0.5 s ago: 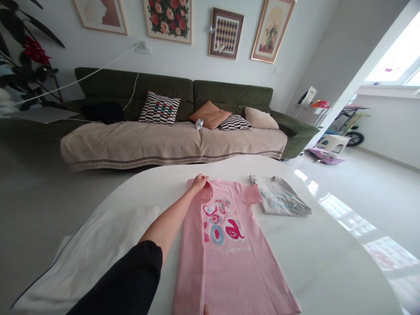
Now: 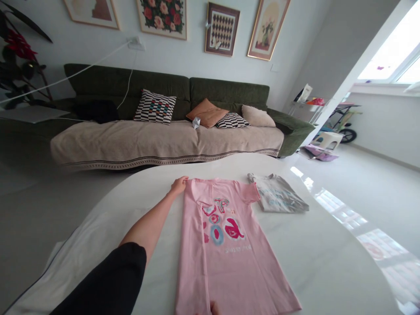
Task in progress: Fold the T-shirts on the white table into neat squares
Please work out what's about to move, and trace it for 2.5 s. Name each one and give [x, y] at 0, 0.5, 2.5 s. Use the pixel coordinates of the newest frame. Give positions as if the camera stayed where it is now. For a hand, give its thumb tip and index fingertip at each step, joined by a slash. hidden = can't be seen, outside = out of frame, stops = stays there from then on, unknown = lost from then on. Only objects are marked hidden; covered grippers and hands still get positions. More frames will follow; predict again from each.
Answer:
left hand: [184, 182]/[189, 179] [185, 184]/[186, 179] [211, 212]/[209, 200]

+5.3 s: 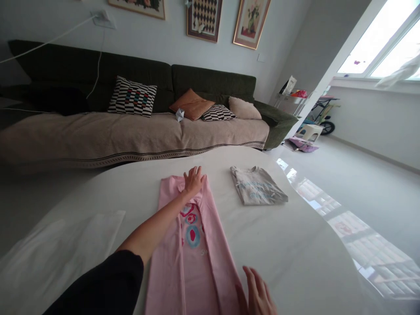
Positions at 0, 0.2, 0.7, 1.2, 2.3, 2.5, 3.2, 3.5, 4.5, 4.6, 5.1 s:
pink printed T-shirt: [190, 241] [189, 246] [185, 261] [177, 292] [181, 260] [184, 254] [180, 260] [176, 292] outside outside [189, 292]
left hand: [205, 180]/[202, 172] [209, 203]/[208, 189] outside outside [151, 227]/[154, 230] [151, 224]/[155, 220] [169, 241]/[166, 220] [162, 269]/[159, 243] outside/[84, 300] [72, 300]/[84, 274] outside

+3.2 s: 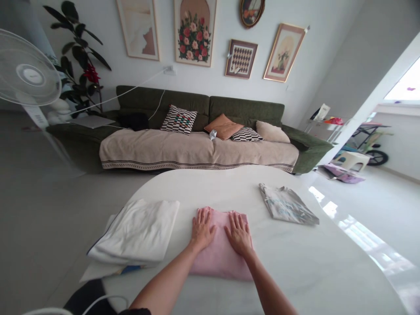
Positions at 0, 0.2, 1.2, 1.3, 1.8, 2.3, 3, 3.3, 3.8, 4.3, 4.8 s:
pink printed T-shirt: [221, 244] [221, 264] [224, 276] [228, 260] [232, 264] [233, 266] [229, 268] [238, 272] [282, 227] [291, 203] [288, 203]
left hand: [214, 228]/[211, 212] [211, 244]/[207, 227] [201, 237]/[201, 224] [188, 228]/[186, 220] [194, 270]/[196, 270] [199, 271]/[198, 277] [196, 267]/[196, 264] [211, 274]/[213, 271] [260, 222]/[259, 208] [277, 214]/[273, 206] [246, 231]/[239, 221]
right hand: [228, 228]/[232, 215] [227, 242]/[230, 225] [248, 247]/[241, 239] [260, 237]/[255, 233] [266, 275]/[268, 277] [264, 287]/[268, 295] [263, 294]/[265, 296] [272, 284]/[274, 287] [309, 229]/[303, 223] [318, 217]/[317, 214] [278, 249]/[270, 240]

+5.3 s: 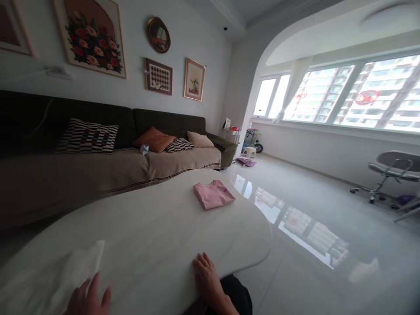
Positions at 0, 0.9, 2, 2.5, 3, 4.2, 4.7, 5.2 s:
white T-shirt with pink print: [59, 276] [138, 306] [191, 223] [217, 248] [179, 183] [171, 257] [170, 260] [167, 248]
left hand: [104, 287]/[99, 274] outside [133, 235]/[134, 239] unknown
right hand: [201, 278]/[192, 262] [147, 278]/[151, 279] [210, 174]/[206, 167] unknown

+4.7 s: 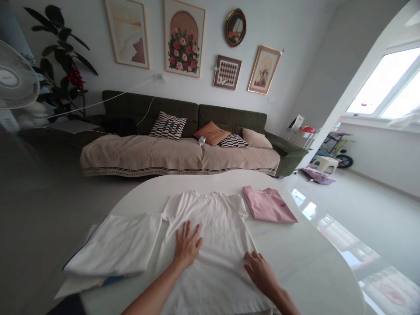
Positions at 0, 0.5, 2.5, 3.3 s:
white T-shirt with pink print: [211, 249] [209, 234] [213, 241] [214, 243]

